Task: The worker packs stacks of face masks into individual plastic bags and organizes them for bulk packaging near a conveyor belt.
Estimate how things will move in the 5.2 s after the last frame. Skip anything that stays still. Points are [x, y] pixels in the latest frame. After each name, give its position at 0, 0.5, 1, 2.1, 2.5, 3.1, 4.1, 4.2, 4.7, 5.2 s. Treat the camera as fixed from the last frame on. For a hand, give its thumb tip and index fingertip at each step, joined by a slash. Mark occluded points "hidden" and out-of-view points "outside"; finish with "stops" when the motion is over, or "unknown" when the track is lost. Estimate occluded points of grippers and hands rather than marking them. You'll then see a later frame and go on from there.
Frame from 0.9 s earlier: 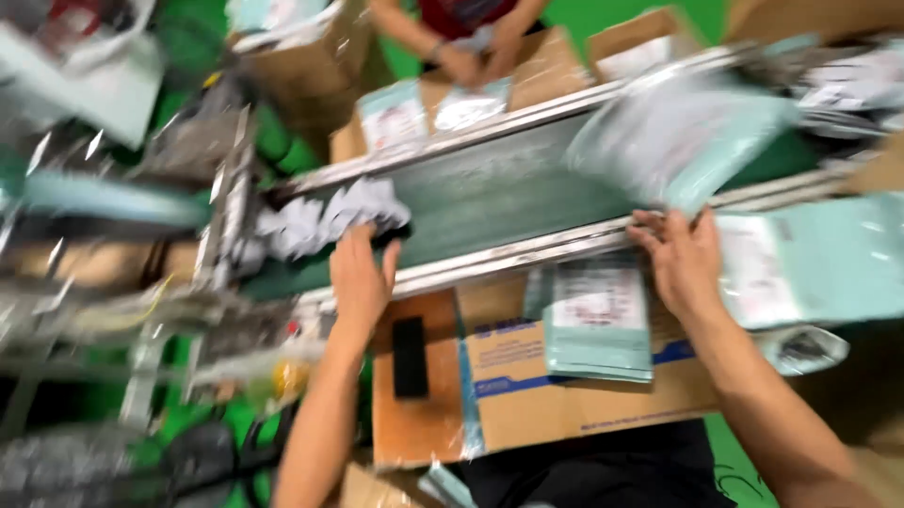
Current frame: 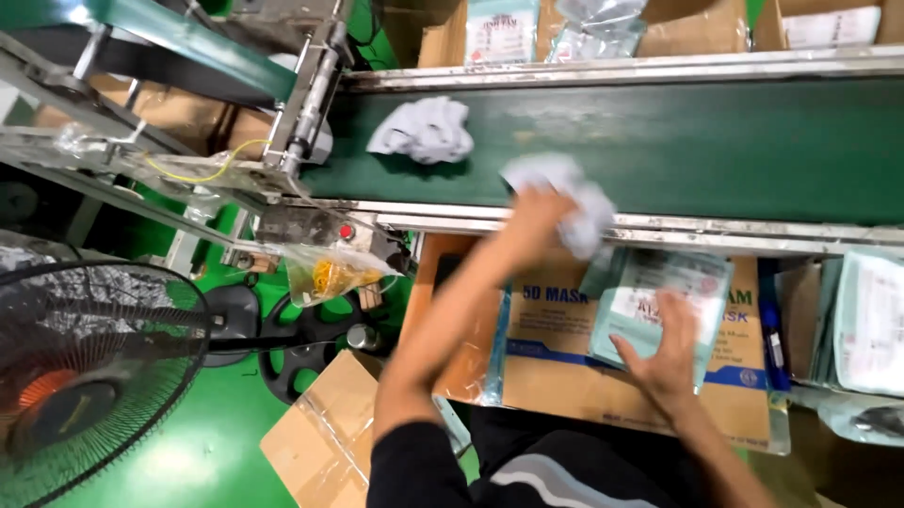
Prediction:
stack of grey face masks: [568, 200] [526, 315] [545, 307] [588, 351] [622, 351] [606, 354] [626, 384] [624, 375] [646, 369] [650, 364]
teal and clear plastic bag: [661, 313] [661, 313] [661, 313] [661, 313] [644, 301] [639, 308] [655, 318] [635, 319] [660, 335] [632, 358]
left hand: [555, 231]/[575, 214] [530, 354]/[494, 286] [541, 320]/[522, 297] [577, 352]/[577, 338] [603, 347]/[611, 340] [588, 349]/[600, 348] [609, 371]/[608, 359] [602, 371]/[604, 361] [619, 402]/[620, 395] [582, 355]/[589, 342]
right hand: [620, 335]/[655, 297] [535, 340]/[539, 295] [547, 340]/[572, 290] [672, 373]/[667, 359] [639, 374]/[646, 345] [641, 368]/[631, 352] [632, 391]/[636, 382] [655, 385]/[667, 371] [654, 376]/[645, 361] [575, 449]/[567, 439]

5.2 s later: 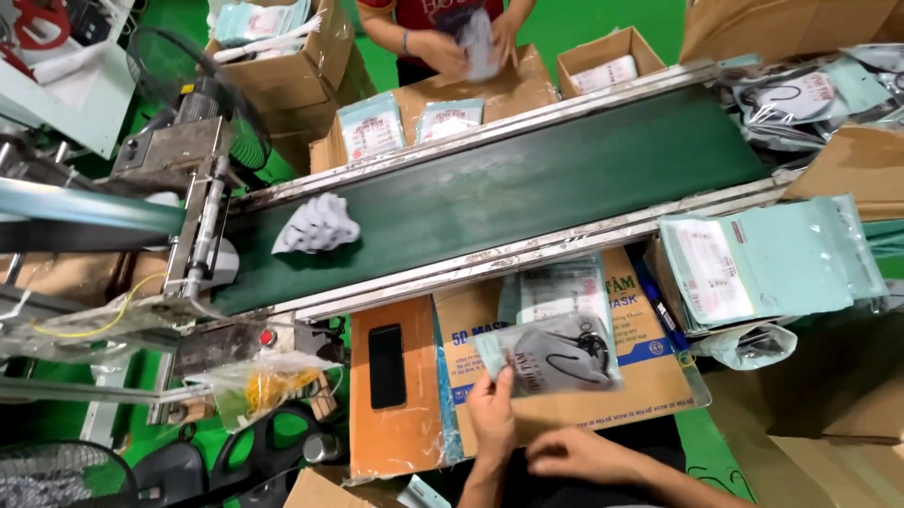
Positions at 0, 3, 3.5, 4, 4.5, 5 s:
stack of grey face masks: [562, 354] hidden hidden [808, 104] hidden hidden
teal and clear plastic bag: [548, 356] hidden hidden [784, 103] hidden hidden
stack of grey face masks: [318, 226] [318, 226] [318, 226] [318, 226] [325, 228] [504, 309]
right hand: [535, 462]/[528, 456] [586, 384]/[588, 373] [629, 345]/[622, 333] [605, 310]/[610, 285] [553, 397]/[552, 345] [531, 345]/[545, 305]

